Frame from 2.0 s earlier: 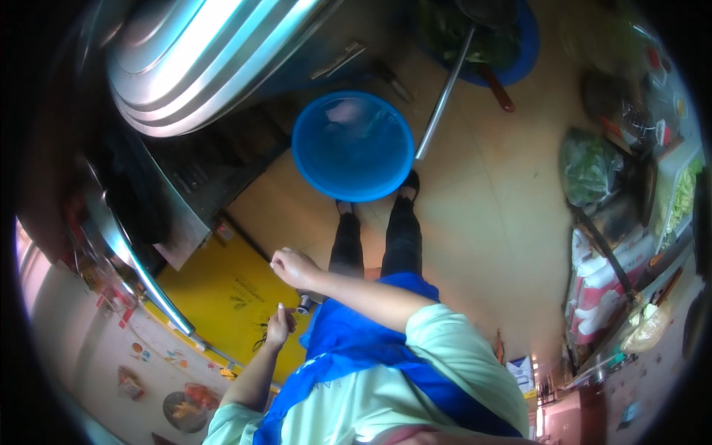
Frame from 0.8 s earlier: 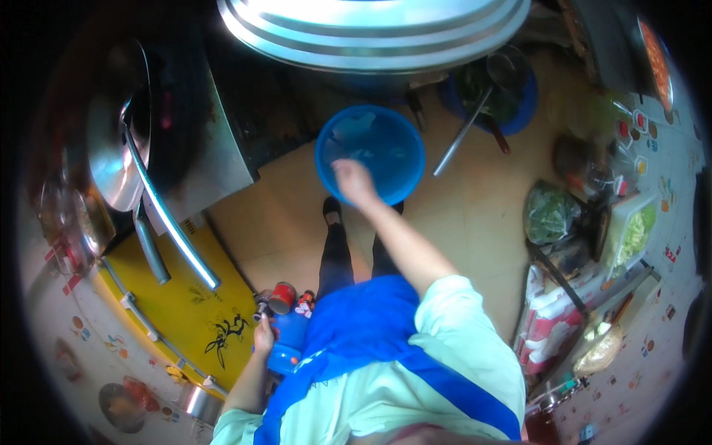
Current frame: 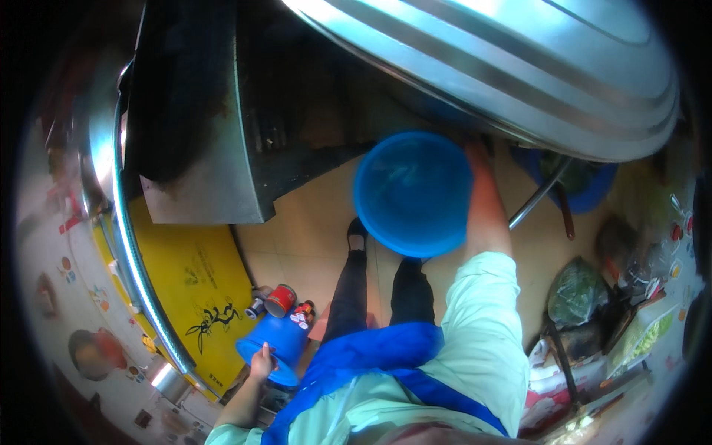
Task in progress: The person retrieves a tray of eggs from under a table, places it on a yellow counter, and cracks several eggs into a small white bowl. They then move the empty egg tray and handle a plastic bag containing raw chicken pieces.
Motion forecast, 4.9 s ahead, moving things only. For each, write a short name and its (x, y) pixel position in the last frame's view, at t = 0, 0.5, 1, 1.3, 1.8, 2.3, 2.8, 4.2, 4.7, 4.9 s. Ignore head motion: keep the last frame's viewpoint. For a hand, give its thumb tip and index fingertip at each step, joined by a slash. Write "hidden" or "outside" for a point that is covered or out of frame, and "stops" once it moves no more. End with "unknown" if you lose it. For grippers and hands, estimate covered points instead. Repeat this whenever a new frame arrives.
left hand: (265, 342)/(275, 352) (284, 346)/(293, 354) (277, 311)/(289, 315) (247, 303)/(258, 308) (250, 304)/(256, 316) (240, 306)/(249, 317) (240, 294)/(248, 302) (237, 290)/(233, 277) (195, 286)/(190, 273) (147, 241)/(149, 238)
right hand: (462, 143)/(461, 136) (493, 176)/(489, 173) (502, 181)/(487, 178) unknown

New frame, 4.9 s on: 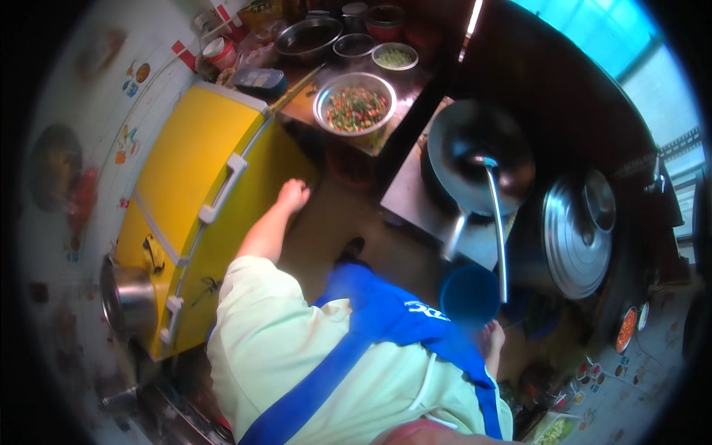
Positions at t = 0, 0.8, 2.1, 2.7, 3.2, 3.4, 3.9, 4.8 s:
long-handled steel ladle: (497, 217) (497, 217) (504, 220) (500, 221) (533, 257) (529, 248) (530, 242) (536, 270)
dark and yellow cleaning cloth: hidden (297, 64) (498, 164) (498, 174) (479, 191) (445, 173) (472, 221) (498, 154)
left hand: (307, 191)/(305, 188) (287, 65)/(286, 62) (491, 175)/(501, 176) (492, 172)/(501, 167) (477, 199)/(485, 192) (441, 166)/(445, 168) (465, 214)/(469, 213) (499, 161)/(506, 148)
right hand: (495, 321)/(492, 320) (495, 350)/(497, 349) (483, 272)/(483, 264) (480, 291)/(496, 276) (473, 323)/(490, 318) (478, 316)/(496, 309) (483, 311)/(499, 303) (478, 332)/(497, 330)

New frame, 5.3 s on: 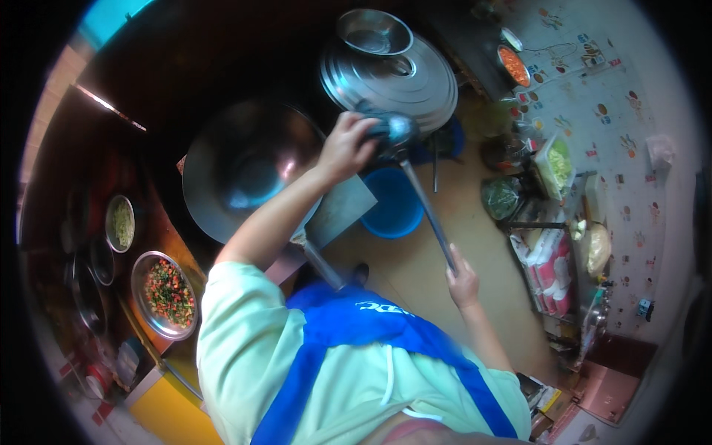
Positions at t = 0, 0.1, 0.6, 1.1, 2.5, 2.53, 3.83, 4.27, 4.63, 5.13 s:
long-handled steel ladle: (419, 189) (420, 197) (439, 198) (424, 154) (308, 188) (308, 188) hidden hidden hidden hidden
dark and yellow cleaning cloth: (378, 126) (412, 124) (429, 170) (439, 210) (197, 328) (198, 331) (407, 245) (415, 217) (435, 216) (493, 279)
steel bowl of chopped vegetables: (165, 295) (165, 295) (165, 295) (165, 295) (170, 300) (173, 301) (459, 272) (423, 292) (443, 297) (472, 324)
left hand: (371, 143)/(374, 126) (411, 142)/(414, 124) (433, 153)/(437, 157) (448, 227)/(439, 216) (177, 336)/(183, 330) (181, 340)/(187, 333) (436, 250)/(429, 252) (428, 219)/(423, 222) (450, 219)/(443, 222) (503, 284)/(501, 284)
right hand: (450, 270)/(453, 245) (453, 276)/(455, 252) (439, 267)/(452, 243) (440, 246)/(437, 236) (395, 219)/(400, 196) (397, 223)/(401, 200) (446, 306)/(448, 303) (404, 303)/(406, 302) (426, 304)/(429, 304) (459, 324)/(460, 326)

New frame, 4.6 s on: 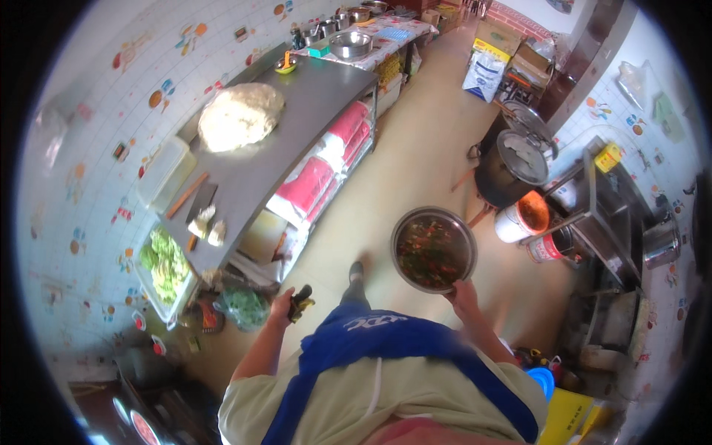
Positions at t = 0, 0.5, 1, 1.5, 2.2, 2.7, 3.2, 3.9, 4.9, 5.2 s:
dark and yellow cleaning cloth: (300, 303) (373, 157) (390, 128) (391, 110) (391, 94) (363, 67) (364, 66) (364, 66) hidden hidden
steel bowl of chopped vegetables: (434, 249) (457, 154) (454, 81) (443, 68) (418, 39) (401, 41) stops
left hand: (293, 286)/(303, 294) (374, 138)/(375, 141) (392, 104)/(394, 112) (393, 91)/(392, 97) (389, 78)/(386, 80) (369, 55)/(359, 56) (407, 75)/(399, 74) (409, 105)/(401, 107) (370, 75)/(368, 77) (356, 88)/(351, 91)
right hand: (455, 281)/(453, 272) (468, 193)/(468, 189) (471, 105)/(470, 106) (457, 84)/(457, 85) (434, 49)/(432, 50) (415, 49)/(414, 49) (415, 50)/(413, 53) (409, 78)/(407, 80) (389, 53)/(384, 52) (378, 53)/(374, 54)

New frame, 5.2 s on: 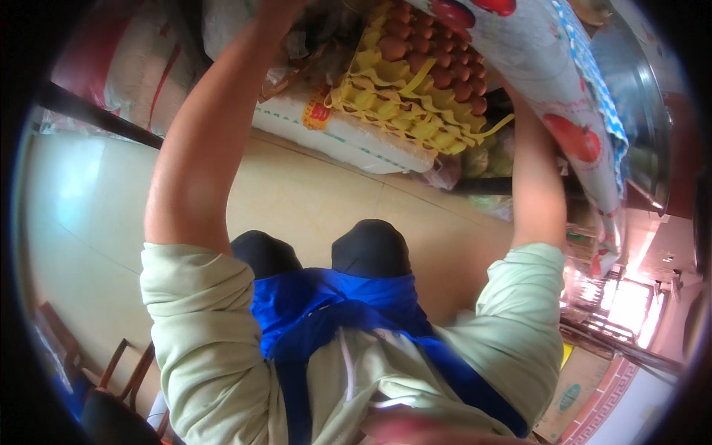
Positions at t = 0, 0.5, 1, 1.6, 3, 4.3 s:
yellow tray of brown eggs: (428, 61) (428, 61) (425, 78) (437, 92) (449, 202) (449, 208)
empty yellow egg tray: hidden (357, 13) (357, 13) (357, 13) (357, 13) (335, 53)
left hand: outside (356, 47)/(345, 44) (381, 28)/(378, 29) (399, 43)/(396, 44) (409, 162)/(393, 138) (288, 34)/(293, 28)
right hand: (533, 36)/(526, 29) (484, 94)/(476, 98) (486, 79)/(482, 81) (502, 106)/(501, 104) (500, 226)/(491, 212) (499, 250)/(491, 237)

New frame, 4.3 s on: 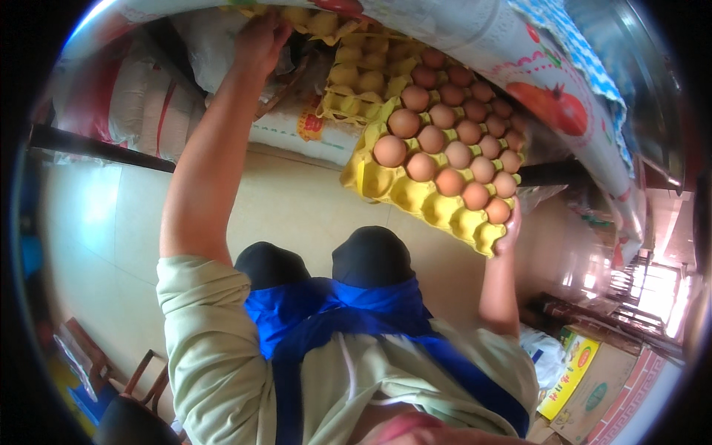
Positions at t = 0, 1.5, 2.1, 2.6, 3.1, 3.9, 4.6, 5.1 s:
yellow tray of brown eggs: (445, 147) (449, 181) (432, 209) (413, 234) (421, 212) outside (136, 3) (99, 21)
empty yellow egg tray: (306, 19) (330, 21) hidden hidden hidden hidden hidden hidden
left hand: (263, 12)/(268, 7) (417, 136)/(415, 138) (380, 190)/(355, 161) (337, 254)/(312, 228) (344, 189)/(321, 185) outside (117, 4)/(115, 12) unknown
right hand: (512, 193)/(501, 180) (515, 228)/(504, 211) (520, 231)/(507, 209) (508, 225)/(490, 194) (502, 173)/(472, 154) outside outside unknown

